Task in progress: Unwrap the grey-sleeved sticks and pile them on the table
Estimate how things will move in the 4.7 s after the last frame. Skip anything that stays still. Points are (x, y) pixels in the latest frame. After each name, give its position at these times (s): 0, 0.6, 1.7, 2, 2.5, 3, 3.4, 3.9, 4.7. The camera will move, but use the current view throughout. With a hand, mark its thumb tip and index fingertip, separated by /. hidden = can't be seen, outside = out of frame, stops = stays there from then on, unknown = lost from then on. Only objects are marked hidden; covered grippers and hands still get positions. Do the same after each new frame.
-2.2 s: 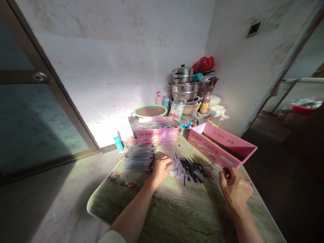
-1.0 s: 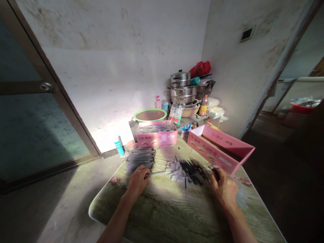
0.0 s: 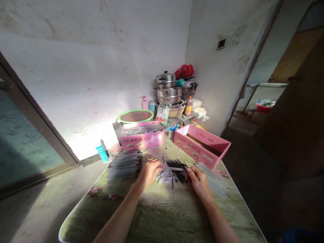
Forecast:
right hand: (188, 168)/(188, 177) (184, 170)/(187, 181) (182, 172)/(186, 179) (183, 171)/(186, 179) (182, 173)/(185, 178) (182, 173)/(186, 181) (182, 173)/(185, 179) (182, 175)/(185, 178) (184, 172)/(182, 174)

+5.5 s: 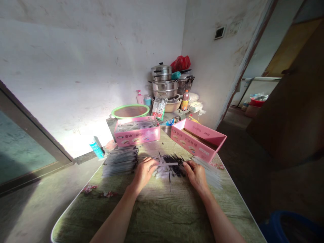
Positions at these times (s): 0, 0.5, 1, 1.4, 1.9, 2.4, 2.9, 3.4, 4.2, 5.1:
grey-sleeved stick: (167, 164) (169, 168) (196, 160) (206, 163) (204, 164) hidden hidden hidden hidden hidden
grey-sleeved stick: hidden hidden hidden hidden hidden hidden (118, 156) (120, 151) (163, 163) (168, 166)
left hand: (156, 166)/(159, 166) (159, 168)/(162, 168) (156, 167)/(161, 166) (157, 168)/(163, 167) (157, 167)/(163, 167) (126, 154)/(130, 149) (105, 160)/(106, 156) (116, 156)/(120, 152) (150, 162)/(153, 161) (157, 168)/(159, 167)
right hand: (184, 163)/(184, 168) (180, 165)/(182, 174) (197, 159)/(197, 164) (215, 169)/(214, 170) (210, 167)/(209, 165) (186, 165)/(186, 164) (188, 165)/(187, 164) (188, 164)/(187, 164) (182, 162)/(180, 172) (181, 165)/(182, 172)

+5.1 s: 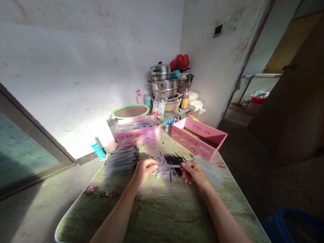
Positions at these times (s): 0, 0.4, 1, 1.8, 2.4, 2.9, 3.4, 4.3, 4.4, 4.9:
grey-sleeved stick: (169, 165) (169, 166) (169, 168) (169, 169) (167, 164) (168, 166) (159, 158) (199, 157) (204, 159) (205, 161)
left hand: (158, 167)/(160, 166) (158, 167)/(160, 166) (158, 168)/(159, 167) (158, 168)/(160, 168) (154, 165)/(156, 165) (155, 166)/(157, 165) (149, 162)/(151, 160) (158, 167)/(162, 166) (158, 167)/(164, 168) (157, 166)/(162, 163)
right hand: (182, 164)/(183, 171) (182, 165)/(184, 171) (180, 168)/(184, 174) (180, 169)/(183, 175) (180, 172)/(182, 172) (182, 166)/(182, 171) (191, 165)/(189, 167) (203, 159)/(203, 161) (211, 160)/(211, 161) (212, 162)/(213, 163)

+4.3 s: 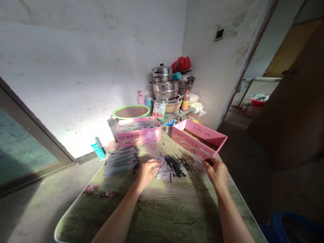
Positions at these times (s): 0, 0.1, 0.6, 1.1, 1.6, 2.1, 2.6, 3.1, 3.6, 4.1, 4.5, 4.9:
grey-sleeved stick: (199, 159) (204, 161) (205, 163) hidden hidden hidden hidden hidden hidden hidden hidden hidden
grey-sleeved stick: hidden hidden hidden hidden (121, 157) (130, 150) (170, 165) (169, 166) (169, 169) (170, 170) (170, 170) (167, 164)
left hand: (158, 168)/(162, 167) (159, 168)/(165, 169) (158, 167)/(162, 164) (118, 155)/(121, 152) (115, 159)/(117, 157) (128, 155)/(130, 154) (156, 166)/(158, 165) (157, 167)/(158, 167) (157, 168)/(158, 168) (157, 168)/(158, 168) (158, 169)/(157, 170) (155, 166)/(156, 167)
right hand: (203, 161)/(203, 163) (211, 162)/(211, 163) (212, 164)/(213, 165) (188, 165)/(188, 165) (189, 164)/(189, 164) (185, 163)/(185, 168) (183, 162)/(183, 171) (182, 165)/(182, 173) (181, 167)/(182, 175) (181, 168)/(182, 175) (183, 172)/(186, 173) (181, 169)/(180, 169)

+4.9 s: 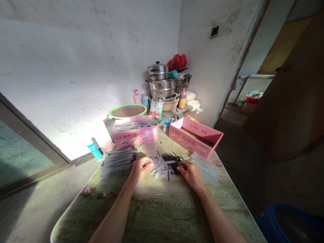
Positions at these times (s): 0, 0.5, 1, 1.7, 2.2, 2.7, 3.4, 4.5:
grey-sleeved stick: (165, 163) (159, 159) (161, 160) (197, 155) (204, 161) hidden hidden hidden
grey-sleeved stick: hidden hidden hidden hidden hidden hidden (111, 164) (118, 193)
left hand: (152, 165)/(153, 166) (149, 163)/(151, 162) (151, 163)/(152, 163) (154, 166)/(157, 164) (155, 168)/(160, 167) (122, 157)/(125, 153) (100, 165)/(101, 163) (113, 168)/(115, 165)
right hand: (178, 167)/(178, 167) (193, 157)/(194, 164) (187, 163)/(186, 166) (198, 156)/(199, 160) (211, 162)/(212, 163) (186, 161)/(186, 161) stops

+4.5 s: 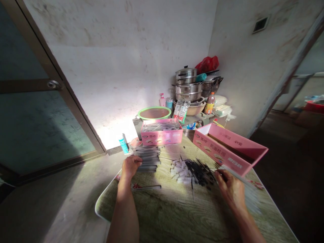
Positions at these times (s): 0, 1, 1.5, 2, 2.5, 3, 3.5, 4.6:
grey-sleeved stick: hidden hidden (147, 163) (158, 159) (189, 176) (191, 174) (191, 173) (190, 176)
left hand: (140, 163)/(142, 161) (143, 167)/(146, 165) (144, 168)/(147, 166) (156, 165)/(157, 165) (178, 176)/(180, 176) (180, 175)/(182, 174) (178, 170)/(178, 171) (177, 170)/(178, 172)
right hand: (217, 172)/(216, 172) (217, 172)/(216, 172) (216, 172)/(215, 173) (209, 171)/(210, 180) (202, 174)/(203, 182) (206, 172)/(204, 179) (207, 171)/(204, 181) (204, 178)/(203, 185)

